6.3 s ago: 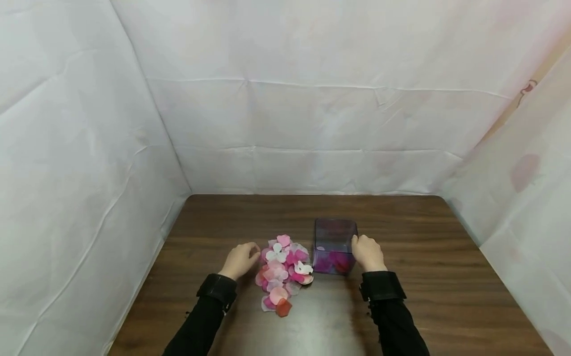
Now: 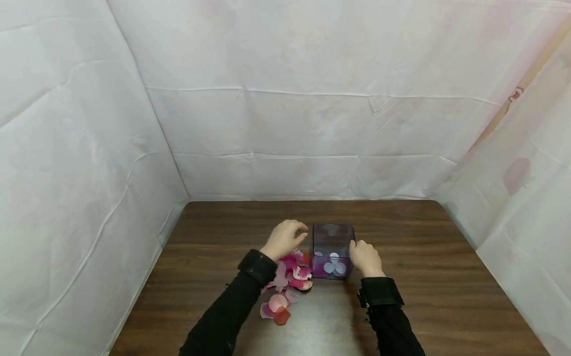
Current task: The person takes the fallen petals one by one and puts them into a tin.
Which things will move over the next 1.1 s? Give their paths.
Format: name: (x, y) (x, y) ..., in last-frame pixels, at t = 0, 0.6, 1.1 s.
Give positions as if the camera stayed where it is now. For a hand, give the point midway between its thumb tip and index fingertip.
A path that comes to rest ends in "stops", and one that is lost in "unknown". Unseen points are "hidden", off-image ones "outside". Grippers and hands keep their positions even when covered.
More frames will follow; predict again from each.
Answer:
left hand: (307, 236) (284, 276) (280, 258)

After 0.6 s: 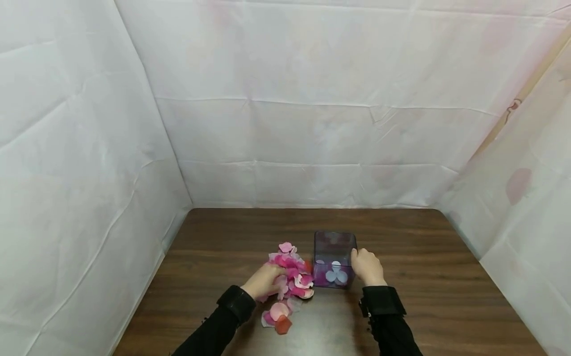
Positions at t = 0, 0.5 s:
left hand: (285, 284) (282, 265)

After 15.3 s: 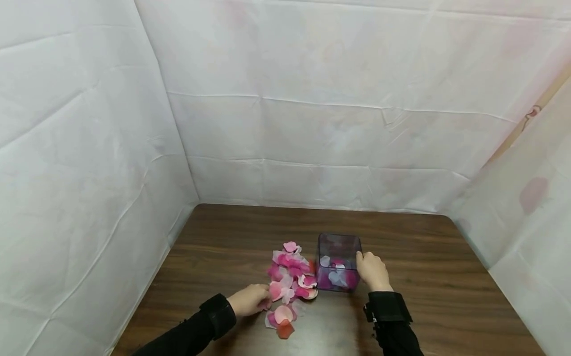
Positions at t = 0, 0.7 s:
round mauve petal: (265, 303) (268, 284)
left hand: (265, 313) (267, 300)

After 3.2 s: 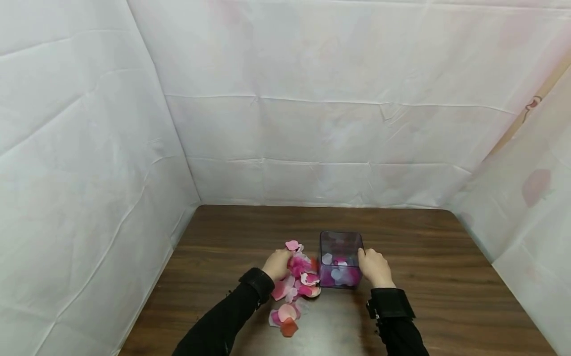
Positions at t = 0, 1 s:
rose pink petal: (292, 261) (318, 237)
left hand: (289, 271) (316, 246)

